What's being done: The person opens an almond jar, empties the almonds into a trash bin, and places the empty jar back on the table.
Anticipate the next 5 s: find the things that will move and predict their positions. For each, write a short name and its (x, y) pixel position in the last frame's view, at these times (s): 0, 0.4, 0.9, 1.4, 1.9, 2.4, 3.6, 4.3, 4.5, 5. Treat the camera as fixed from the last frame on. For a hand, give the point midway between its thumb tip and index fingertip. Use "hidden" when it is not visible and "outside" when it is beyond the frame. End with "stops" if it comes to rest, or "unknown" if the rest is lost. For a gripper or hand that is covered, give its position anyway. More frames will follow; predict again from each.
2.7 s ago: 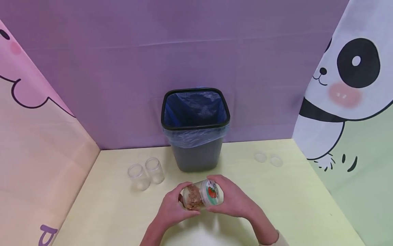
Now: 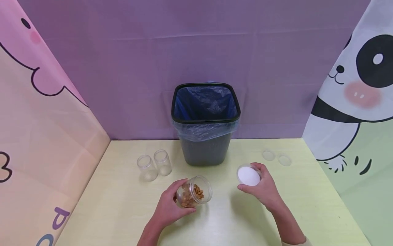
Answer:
clear plastic almond jar: (193, 193) (194, 193) (194, 194) (194, 195) (194, 194) (195, 194) (197, 196) (201, 197) stops
round jar lid with white liner: (249, 176) (249, 176) (255, 165) (253, 157) (252, 153) stops
right hand: (237, 174) (242, 174) (247, 164) (246, 157) (246, 152) (244, 152) (245, 153) (242, 131) (241, 123) (235, 105)

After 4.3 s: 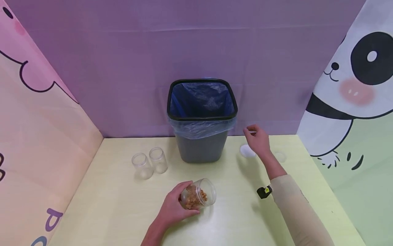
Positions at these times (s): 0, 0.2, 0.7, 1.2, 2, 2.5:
clear plastic almond jar: (198, 195) (197, 195) (196, 197) (196, 195) (181, 176) (162, 142)
left hand: (190, 195) (190, 195) (189, 196) (188, 195) (174, 177) (155, 144)
right hand: (238, 129) (238, 120) (233, 102) (226, 100) stops

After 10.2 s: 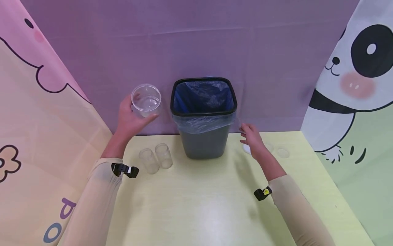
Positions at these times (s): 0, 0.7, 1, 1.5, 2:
clear plastic almond jar: (146, 102) (128, 131) (124, 141) (124, 155) (128, 160)
left hand: (145, 105) (127, 132) (121, 145) (122, 157) (125, 162)
right hand: (235, 126) (240, 155) (246, 163) (248, 167) (249, 171)

